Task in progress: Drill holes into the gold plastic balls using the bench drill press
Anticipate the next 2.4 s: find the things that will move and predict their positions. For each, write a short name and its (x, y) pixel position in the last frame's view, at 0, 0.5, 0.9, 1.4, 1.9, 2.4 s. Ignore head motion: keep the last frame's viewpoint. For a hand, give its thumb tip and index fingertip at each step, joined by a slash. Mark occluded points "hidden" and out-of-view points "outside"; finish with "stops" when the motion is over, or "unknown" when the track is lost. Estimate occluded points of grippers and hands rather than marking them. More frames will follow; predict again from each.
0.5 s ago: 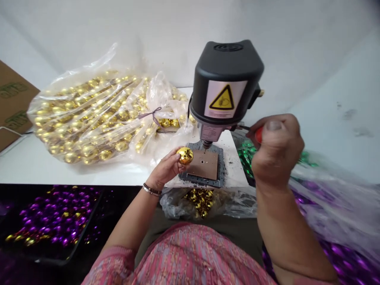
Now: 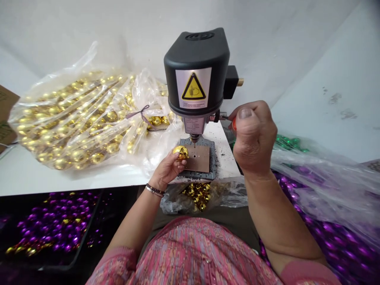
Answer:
drill press lever with red knob: (233, 122) (234, 111) (233, 112) (233, 139) (225, 135) (231, 123)
gold plastic ball: (180, 154) (190, 151) (195, 152) stops
left hand: (180, 150)/(181, 149) (196, 153)/(190, 147) (197, 159)/(195, 144) stops
right hand: (247, 108)/(229, 121) (242, 87)/(239, 113) (238, 97)/(239, 116) (222, 135)/(224, 150) (222, 146)/(217, 149) (235, 109)/(226, 128)

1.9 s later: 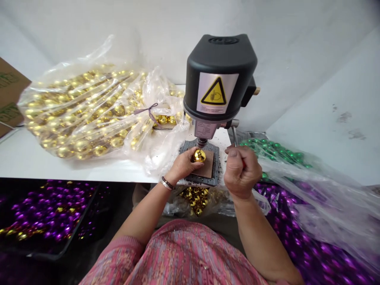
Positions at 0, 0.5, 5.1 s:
drill press lever with red knob: (236, 142) (246, 131) (265, 141)
left hand: (202, 163)/(200, 149) (202, 165)/(200, 150) (158, 145)/(160, 134)
right hand: (231, 153)/(226, 156) (253, 119)/(239, 137) (264, 133)/(243, 142)

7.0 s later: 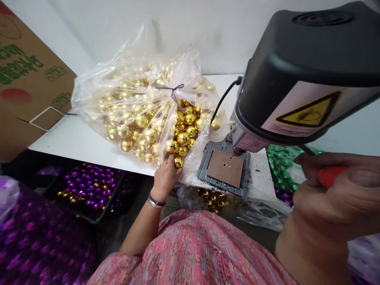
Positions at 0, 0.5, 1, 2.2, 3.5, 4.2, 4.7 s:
drill press lever with red knob: (328, 173) (324, 170) (350, 149) (304, 174) (332, 163) (324, 165) (325, 162)
gold plastic ball: (178, 162) (200, 166) (238, 161) (236, 164) (232, 219) hidden hidden
gold plastic ball: hidden hidden hidden hidden (183, 140) (186, 153) hidden
left hand: (179, 167)/(174, 157) (201, 172)/(195, 153) (229, 162)/(224, 158) (230, 169)/(230, 154) (193, 147)/(195, 139) (189, 158)/(185, 144) unknown
right hand: (361, 160)/(300, 160) (352, 162)/(296, 161) outside/(335, 149) (287, 176)/(285, 175) (372, 148)/(312, 153) (354, 157)/(304, 156) (354, 160)/(308, 158)

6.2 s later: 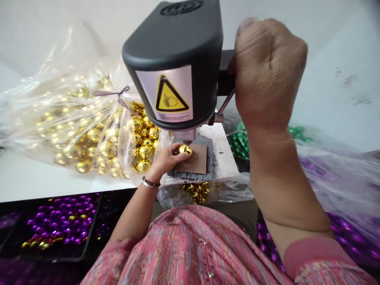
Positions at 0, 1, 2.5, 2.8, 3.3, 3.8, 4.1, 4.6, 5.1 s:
drill press lever with red knob: (232, 89) (224, 134) (228, 119) (235, 120) (232, 129) (228, 131) (225, 128) (226, 124) (227, 124)
gold plastic ball: (185, 150) (191, 154) (191, 158) (193, 185) hidden hidden hidden hidden hidden
gold plastic ball: hidden hidden hidden hidden (149, 153) (161, 158) (175, 159) (183, 151) (191, 152)
left hand: (188, 154)/(187, 148) (195, 160)/(194, 147) (194, 167)/(194, 150) (178, 168)/(179, 155) (149, 151)/(148, 151) (156, 159)/(161, 144) (173, 157)/(173, 149) (190, 154)/(188, 149) (195, 159)/(192, 147)
right hand: (246, 12)/(243, 62) (224, 142)/(221, 146) (241, 87)/(234, 116) (245, 90)/(235, 111) (242, 106)/(231, 120) (239, 112)/(229, 125) (239, 108)/(228, 125) (239, 110)/(224, 121) (237, 113)/(226, 126)

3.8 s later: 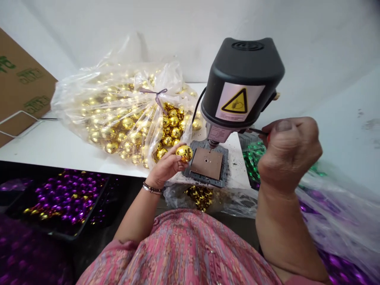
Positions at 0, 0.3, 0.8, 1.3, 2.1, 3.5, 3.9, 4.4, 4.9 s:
drill press lever with red knob: (266, 136) (266, 132) (269, 129) (270, 129) (250, 150) (269, 137) (267, 138) (269, 134) (273, 129)
gold plastic ball: (184, 154) (195, 158) (202, 153) (208, 156) (209, 157) hidden hidden hidden hidden
gold plastic ball: hidden hidden hidden hidden hidden (168, 152) (184, 154) (202, 157) (205, 155)
left hand: (182, 152)/(185, 142) (195, 155)/(194, 148) (208, 156)/(206, 152) (210, 163)/(210, 151) (210, 164)/(209, 152) (169, 156)/(168, 147) (185, 160)/(184, 146) (204, 163)/(203, 151) (204, 162)/(208, 152)
right hand: (284, 121)/(265, 133) (286, 118)/(265, 132) (287, 119)/(264, 128) (285, 121)/(265, 132) (243, 163)/(242, 156) (291, 123)/(265, 132) (287, 128)/(263, 134) (292, 122)/(264, 132) (299, 111)/(269, 127)

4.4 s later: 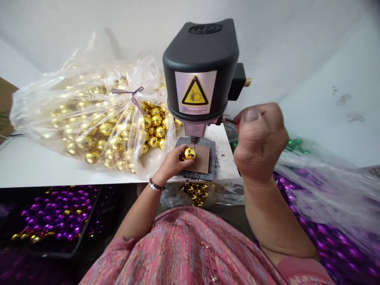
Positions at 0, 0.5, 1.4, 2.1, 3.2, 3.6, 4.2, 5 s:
drill press lever with red knob: (237, 125) (239, 120) (240, 119) (240, 138) (228, 141) (239, 136) (236, 139) (244, 95)
gold plastic ball: (189, 154) (192, 152) (194, 152) (195, 153) (196, 155) (196, 173) hidden hidden
gold plastic ball: hidden hidden hidden hidden hidden hidden (165, 144) (182, 153)
left hand: (191, 160)/(190, 147) (192, 159)/(194, 148) (195, 158)/(196, 147) (198, 161)/(198, 148) (198, 162)/(198, 149) (194, 178)/(194, 157) (166, 149)/(166, 141) (188, 156)/(183, 148)
right hand: (253, 110)/(234, 123) (258, 97)/(238, 117) (257, 98)/(236, 117) (234, 133)/(231, 144) (230, 145)/(224, 149) (248, 121)/(232, 136) (242, 126)/(231, 137) (260, 54)/(241, 89)

